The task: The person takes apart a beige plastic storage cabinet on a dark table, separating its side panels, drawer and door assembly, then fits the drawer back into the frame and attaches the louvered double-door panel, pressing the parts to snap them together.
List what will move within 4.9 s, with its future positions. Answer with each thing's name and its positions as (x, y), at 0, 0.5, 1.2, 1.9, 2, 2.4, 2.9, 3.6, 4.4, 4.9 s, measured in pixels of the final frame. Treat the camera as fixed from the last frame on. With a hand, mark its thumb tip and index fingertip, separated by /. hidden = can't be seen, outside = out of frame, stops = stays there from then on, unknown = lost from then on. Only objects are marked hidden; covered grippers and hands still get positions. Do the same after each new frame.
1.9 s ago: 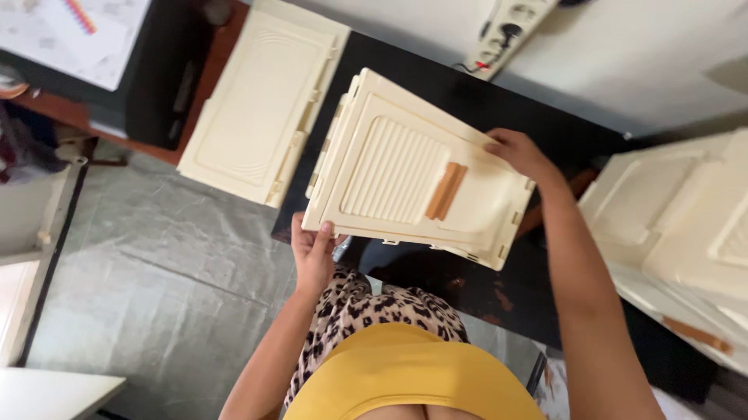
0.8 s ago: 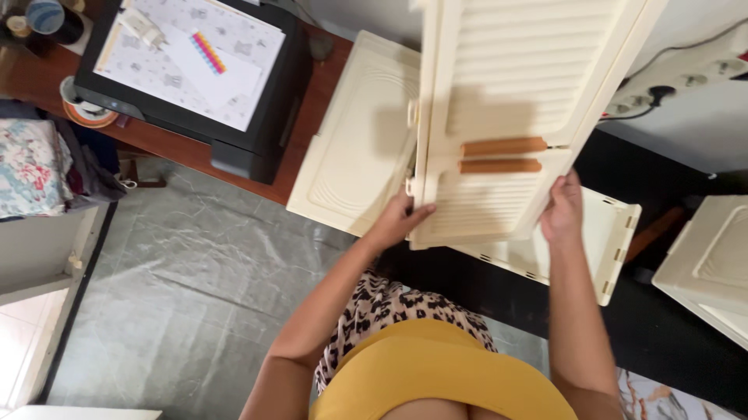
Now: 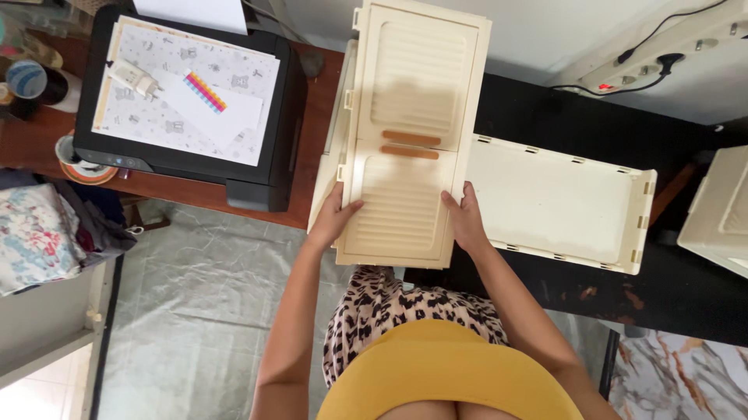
beige louvered double-door panel with brown handles: (410, 142) (430, 180) (333, 236) (329, 241) (333, 249) (332, 277) (314, 262) (262, 295) stops
beige rectangular base tray with red mark: (552, 204) (552, 204) (552, 204) (552, 204) (552, 204) (552, 204) (552, 204) (552, 204) (529, 317) (514, 331)
left hand: (361, 202)/(358, 184) (278, 240)/(190, 218) (255, 355)/(242, 345) (312, 351)/(307, 339) (315, 354)/(312, 343) (310, 370)/(306, 363) (292, 360)/(283, 350) (440, 403)/(433, 383) (455, 378)/(428, 358) (451, 400)/(437, 386)
right hand: (444, 192)/(448, 182) (528, 210)/(539, 187) (370, 199)/(357, 193) (342, 193)/(335, 203) (342, 198)/(334, 208) (330, 240)/(310, 236) (362, 301)/(344, 289) (547, 405)/(549, 389) outside outside/(646, 413)

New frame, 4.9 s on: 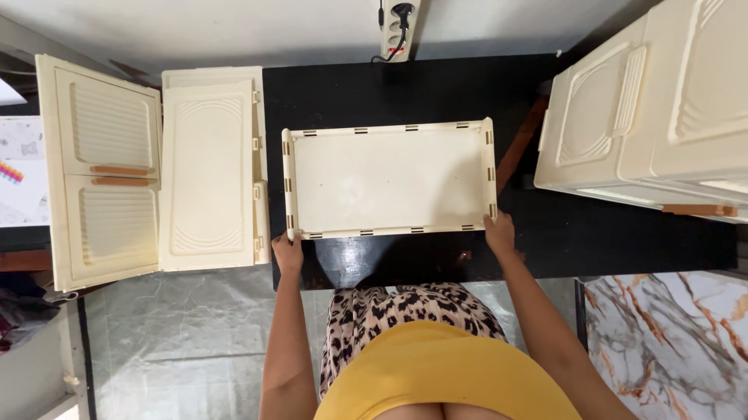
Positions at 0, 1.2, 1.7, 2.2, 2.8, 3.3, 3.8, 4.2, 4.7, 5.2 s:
beige rectangular base tray with red mark: (389, 181) (373, 153) (341, 157) (299, 160) (249, 106) (215, 141) (191, 172) (189, 185) (195, 198) (200, 202)
left hand: (300, 224)/(292, 220) (315, 211)/(315, 185) (267, 227)/(267, 210) (176, 251)/(161, 241) (147, 229)/(144, 216) (137, 223)/(121, 204) (124, 210)/(114, 195) (128, 211)/(126, 199) (139, 219)/(136, 208) (141, 227)/(139, 214)
right hand: (480, 206)/(488, 198) (494, 173)/(494, 167) (491, 155)/(494, 144) (384, 159)/(375, 131) (278, 177)/(278, 153) (255, 192)/(263, 176) (211, 198)/(227, 182) (203, 202)/(223, 181) (212, 219)/(232, 193) (229, 227)/(241, 213)

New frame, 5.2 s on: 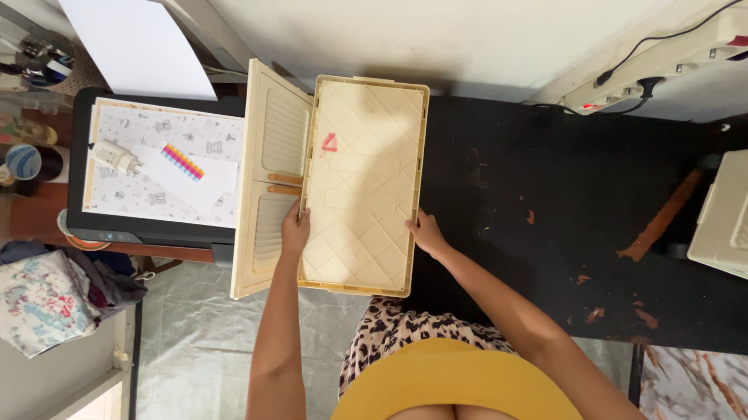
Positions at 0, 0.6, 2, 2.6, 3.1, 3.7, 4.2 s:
beige rectangular base tray with red mark: (363, 187) (366, 186) (332, 143) stops
wheeled beige cabinet tier with louvered doors: (722, 216) (722, 216) (722, 216) (722, 216) (722, 216) outside outside
left hand: (309, 204)/(303, 190) (318, 210)/(306, 193) (614, 298)/(624, 282) outside outside outside outside
right hand: (400, 216)/(406, 204) (414, 220)/(423, 204) (718, 366)/(712, 344) outside outside outside outside

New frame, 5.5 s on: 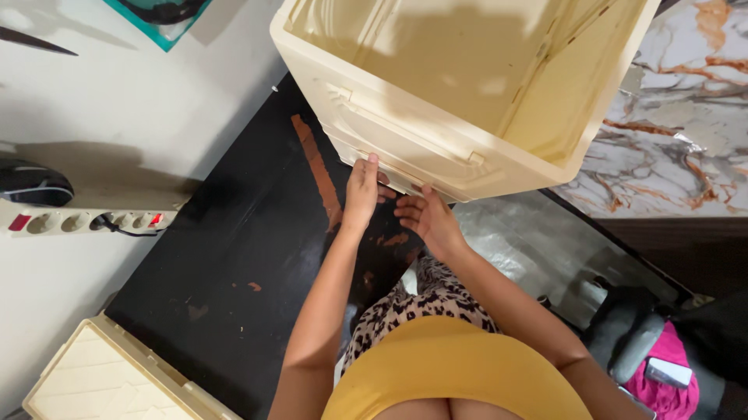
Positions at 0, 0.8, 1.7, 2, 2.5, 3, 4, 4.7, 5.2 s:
open-top beige cabinet tier with louvered doors: (462, 76) (461, 70) (441, 60) (427, 44) (377, 46) (402, 37) (348, 32) (293, 30) outside
wheeled beige cabinet tier with louvered doors: (403, 177) (400, 173) (391, 171) (392, 178) (462, 109) (451, 123) (422, 143) (400, 168) (417, 159)
left hand: (371, 158)/(379, 171) (369, 158)/(381, 155) (376, 176)/(362, 165) (406, 186)/(378, 166) (435, 186)/(414, 178) (410, 194)/(396, 190) (355, 239)/(317, 241) (290, 276)/(245, 282) (394, 256)/(372, 243)
right hand: (429, 186)/(407, 193) (421, 182)/(407, 174) (424, 199)/(416, 188) (458, 195)/(447, 195) (556, 35)/(548, 26) outside outside (530, 8)/outside outside

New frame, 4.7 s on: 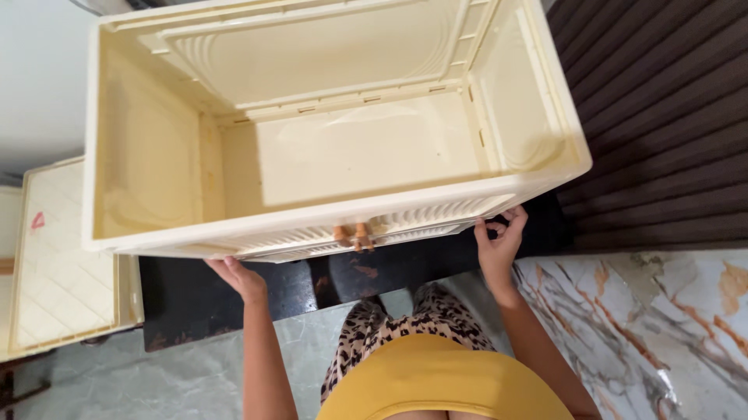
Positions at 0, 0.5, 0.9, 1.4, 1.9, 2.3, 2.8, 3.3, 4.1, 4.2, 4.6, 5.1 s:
open-top beige cabinet tier with louvered doors: (339, 134) (331, 125) (327, 154) (314, 167) (307, 174) (305, 165) (296, 163) (280, 160) (317, 130) (321, 130) (342, 127) (384, 123)
wheeled beige cabinet tier with louvered doors: (360, 246) (361, 249) (348, 260) (348, 260) (348, 260) (348, 260) (348, 260) (348, 260) (337, 251) (338, 251) (335, 255) (339, 258)
left hand: (226, 257)/(205, 241) (297, 294)/(296, 277) (504, 238)/(504, 235) (480, 177)/(501, 176) (476, 181)/(491, 182) (483, 184)/(494, 184) (497, 217)/(501, 220) (361, 296)/(354, 305) (212, 263)/(187, 250) (214, 262)/(188, 249) (227, 256)/(196, 242) (253, 248)/(226, 232)
right hand: (478, 218)/(507, 201) (542, 194)/(536, 182) (519, 149)/(509, 158) (480, 148)/(469, 143) (477, 159)/(467, 164) (481, 156)/(471, 160) (474, 162)/(468, 172) (515, 181)/(502, 169) (452, 222)/(491, 197) (454, 221)/(490, 195) (463, 225)/(499, 204) (496, 221)/(534, 199)

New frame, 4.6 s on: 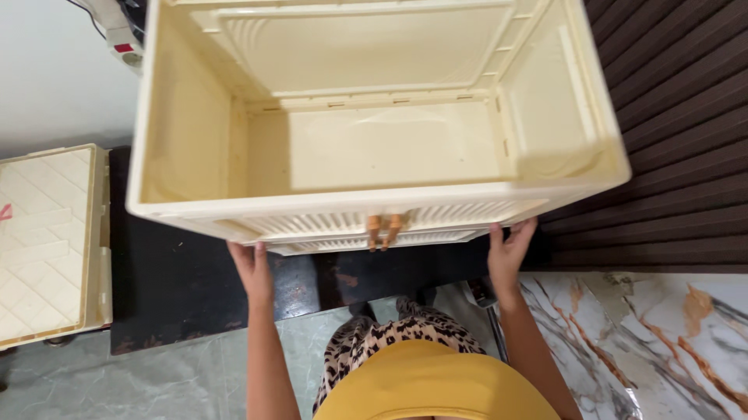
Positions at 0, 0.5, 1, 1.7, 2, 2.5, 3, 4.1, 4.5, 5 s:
open-top beige cabinet tier with louvered doors: (376, 126) (417, 125) (425, 131) (423, 131) (427, 127) (436, 113) (439, 93) (399, 49) (342, 81) (267, 140)
wheeled beige cabinet tier with louvered doors: (379, 244) (391, 243) (407, 243) (412, 249) stops
left hand: (261, 243)/(231, 227) (289, 235)/(262, 219) (294, 239)/(260, 215) (291, 234)/(274, 215) (287, 233)/(270, 214) (282, 222)/(265, 204) (269, 207)/(265, 192) (220, 202)/(234, 167) (149, 274)/(192, 224) (56, 351)/(85, 293)
right hand: (493, 224)/(529, 206) (523, 222)/(560, 203) (533, 225)/(573, 203) (540, 219)/(572, 200) (546, 216)/(579, 198) (556, 208)/(591, 188) (612, 185)/(582, 171) (619, 104)/(589, 91) (558, 109)/(528, 95) (460, 155)/(438, 140)

